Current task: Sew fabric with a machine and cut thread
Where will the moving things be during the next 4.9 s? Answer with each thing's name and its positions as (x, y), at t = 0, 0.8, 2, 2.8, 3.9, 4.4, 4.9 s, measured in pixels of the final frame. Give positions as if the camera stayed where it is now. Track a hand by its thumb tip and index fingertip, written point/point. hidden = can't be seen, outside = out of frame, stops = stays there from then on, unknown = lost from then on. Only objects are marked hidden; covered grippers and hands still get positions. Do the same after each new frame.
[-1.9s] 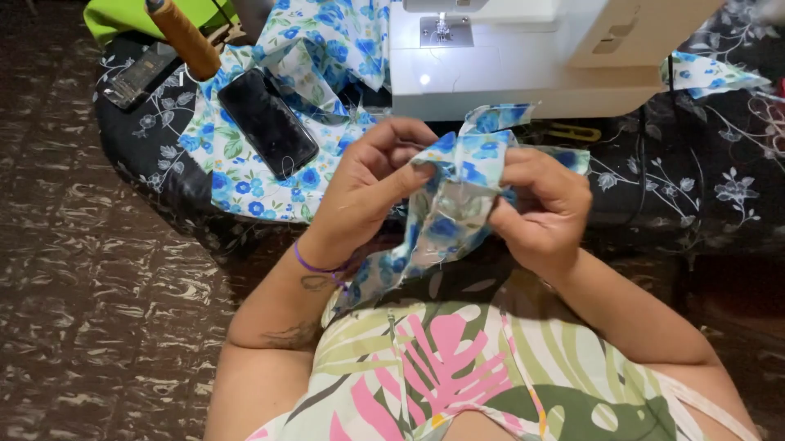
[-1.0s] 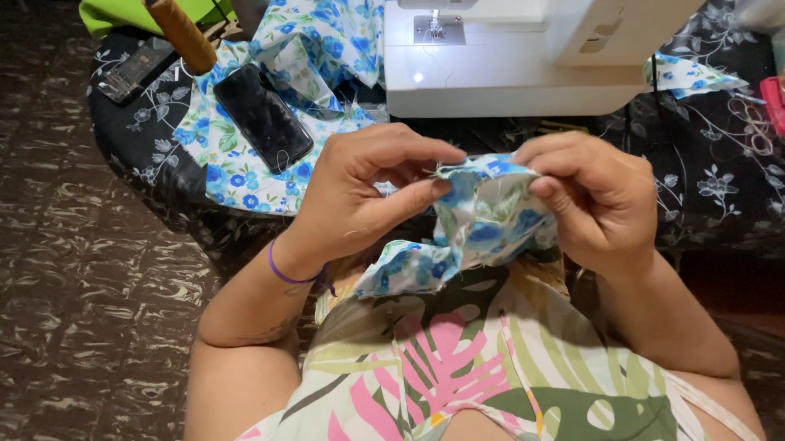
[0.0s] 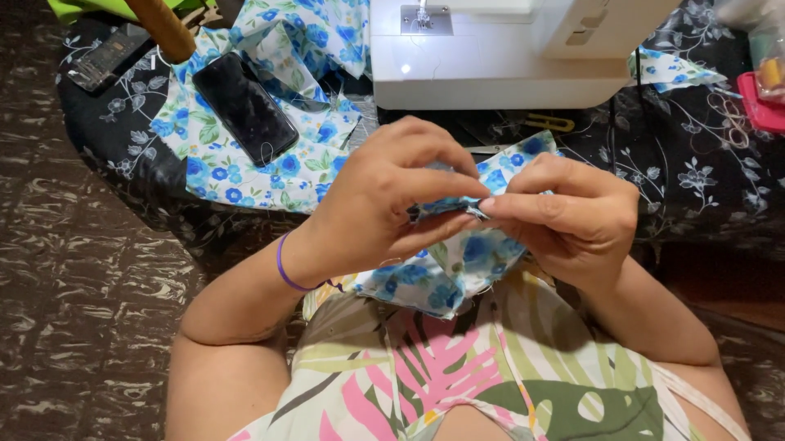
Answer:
blue floral fabric piece: (466, 251) (470, 211) (420, 221) (521, 194) (477, 179) (416, 205) (408, 217)
left hand: (477, 213)/(487, 196) (418, 152)/(423, 146) (391, 203)/(392, 202) (368, 161)/(373, 164) (357, 111)/(365, 113) (431, 160)/(434, 144) (403, 173)/(402, 173)
right hand: (491, 216)/(486, 205) (481, 149)/(483, 168) (438, 254)/(422, 263) (728, 163)/(695, 172) (601, 151)/(594, 128) (429, 195)/(445, 155) (434, 199)/(433, 186)

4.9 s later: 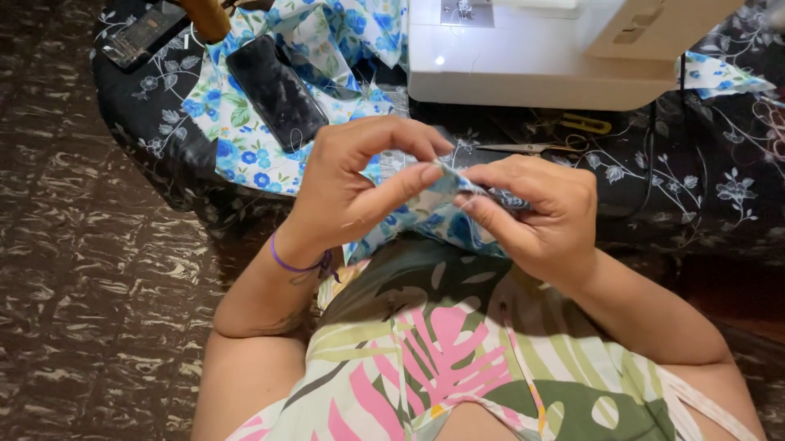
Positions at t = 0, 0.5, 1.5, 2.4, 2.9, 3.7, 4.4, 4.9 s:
blue floral fabric piece: (435, 211) (444, 222) (454, 230) (470, 199) (474, 195) (406, 122) (423, 147) (417, 138)
left hand: (437, 166)/(434, 166) (454, 199)/(455, 163) (451, 211)/(465, 190) (513, 146)/(490, 111) (525, 116)/(507, 77) (418, 19)/outside (447, 126)/(441, 53) (445, 120)/(447, 40)
right hand: (462, 194)/(462, 181) (467, 204)/(473, 176) (484, 214)/(492, 205) (513, 160)/(527, 143) (513, 124)/(525, 125) (444, 22)/(454, 26) (444, 33)/(455, 41) (468, 20)/(499, 36)

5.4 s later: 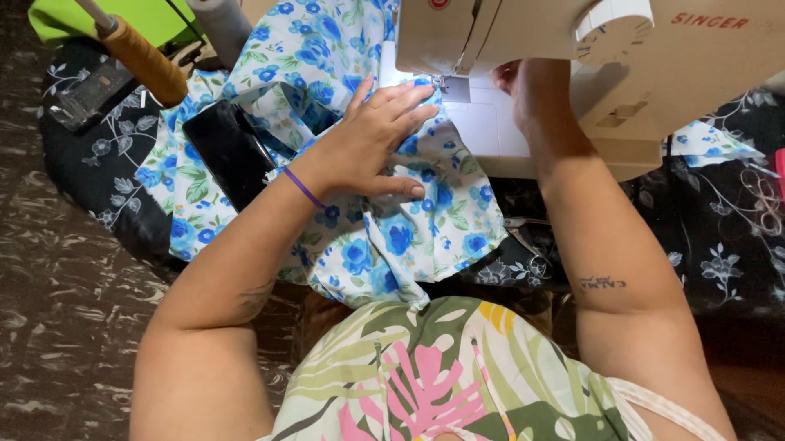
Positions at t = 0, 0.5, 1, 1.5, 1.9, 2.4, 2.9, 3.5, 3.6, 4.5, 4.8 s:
blue floral fabric piece: (399, 211) (403, 213) (407, 193) (387, 188) (372, 194) (375, 232) (375, 237) (373, 237) stops
left hand: (426, 197)/(439, 110) (424, 202)/(441, 117) (403, 207)/(386, 111) (289, 168)/(288, 140) (341, 138)/(367, 119) (428, 179)/(439, 150) (417, 196)/(431, 154) (421, 195)/(428, 149) stops
right hand: (536, 56)/(499, 77) (514, 99)/(514, 86) (481, 167)/(476, 173) (465, 200)/(457, 206) (425, 248)/(419, 258) (460, 195)/(461, 162) (432, 227)/(436, 161) (432, 228)/(436, 158) (432, 231)/(436, 158) (428, 238)/(441, 157) (428, 237)/(445, 157)

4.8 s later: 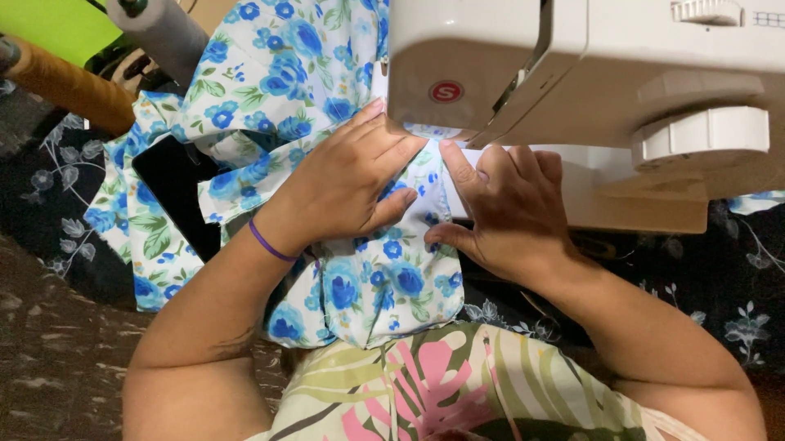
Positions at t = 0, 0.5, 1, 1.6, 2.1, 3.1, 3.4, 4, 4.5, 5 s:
blue floral fabric piece: (362, 255) (359, 248) (358, 239) (349, 253) (343, 235) (347, 220) (344, 216) (336, 179) (338, 173) (340, 169)
left hand: (416, 193)/(425, 141) (419, 185)/(409, 148) (416, 176)/(392, 150) (416, 207)/(431, 150) (397, 187)/(416, 141) (389, 171)/(399, 137) (391, 163)/(388, 135) (413, 174)/(439, 139) (403, 169)/(442, 142) (411, 180)/(434, 161)
right hand: (427, 245)/(450, 149) (433, 258)/(437, 171) (431, 257)/(436, 167) (430, 255)/(440, 166) (432, 253)/(440, 163) (430, 255)/(438, 165) (447, 223)/(446, 158) (506, 83)/(524, 105) (688, 119)/outside (630, 136)/outside

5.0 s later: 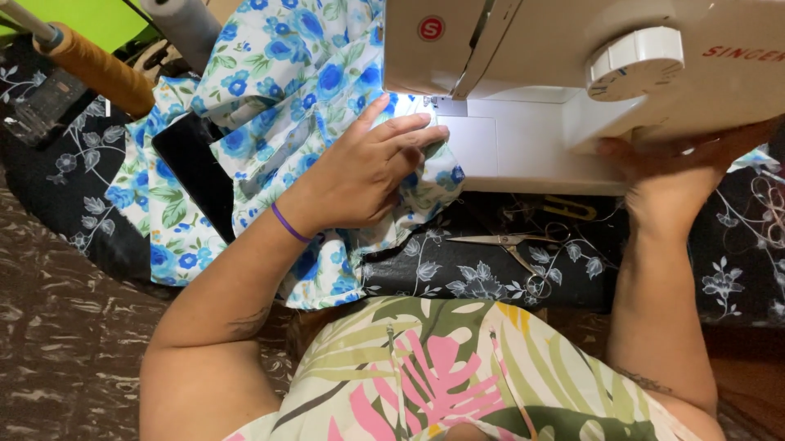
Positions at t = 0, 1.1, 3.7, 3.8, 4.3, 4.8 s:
blue floral fabric piece: (331, 172) (326, 170) (318, 235) (317, 240) (329, 233) (360, 242)
left hand: (398, 181)/(419, 163) (390, 176)/(420, 167) (343, 195)/(342, 200) (353, 191)/(353, 195) (394, 191)/(397, 190) (420, 196)/(439, 187)
right hand: (597, 135)/(770, 90) (649, 134)/(763, 150) (699, 182)/(709, 177) (593, 235)/(600, 213) (519, 252)/(520, 226) (566, 277)/(531, 241)

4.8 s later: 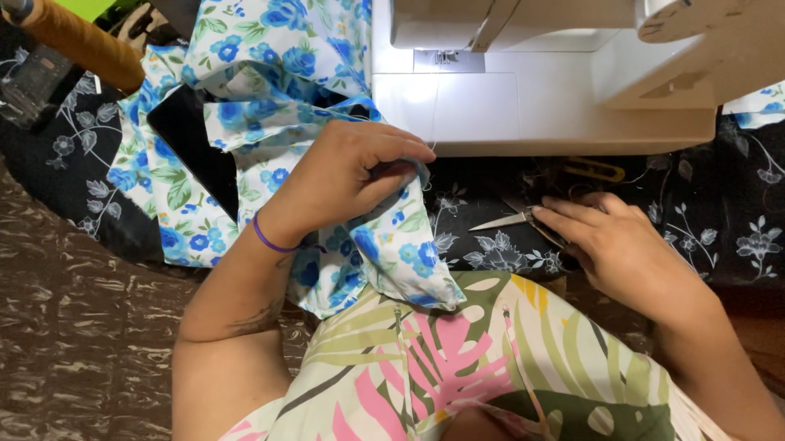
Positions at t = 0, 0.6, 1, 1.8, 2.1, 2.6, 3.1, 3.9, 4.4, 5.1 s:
blue floral fabric piece: (350, 220) (353, 217) (355, 219) (348, 226) (345, 225) (337, 207) (345, 178) (368, 225) (338, 217) (348, 221)
metal scissors: (527, 217) (541, 241) (518, 241) (464, 207) (471, 208) (534, 212) (548, 223) (548, 223) (548, 223) hidden
left hand: (412, 168)/(432, 158) (419, 167)/(434, 144) (418, 175)/(433, 143) (415, 187)/(433, 147) (405, 196)/(419, 133) (394, 249)/(403, 197) (431, 245)/(439, 223) (390, 267)/(370, 229) (367, 260)/(356, 246) (369, 269)/(348, 222)
right hand: (574, 247)/(536, 210) (570, 286)/(553, 224) (541, 305)/(518, 237) (496, 269)/(472, 201) (511, 269)/(494, 209) (569, 232)/(568, 205) (441, 144)/(443, 146) (429, 230)/(421, 224) (396, 256)/(385, 248) (368, 163)/(338, 168)

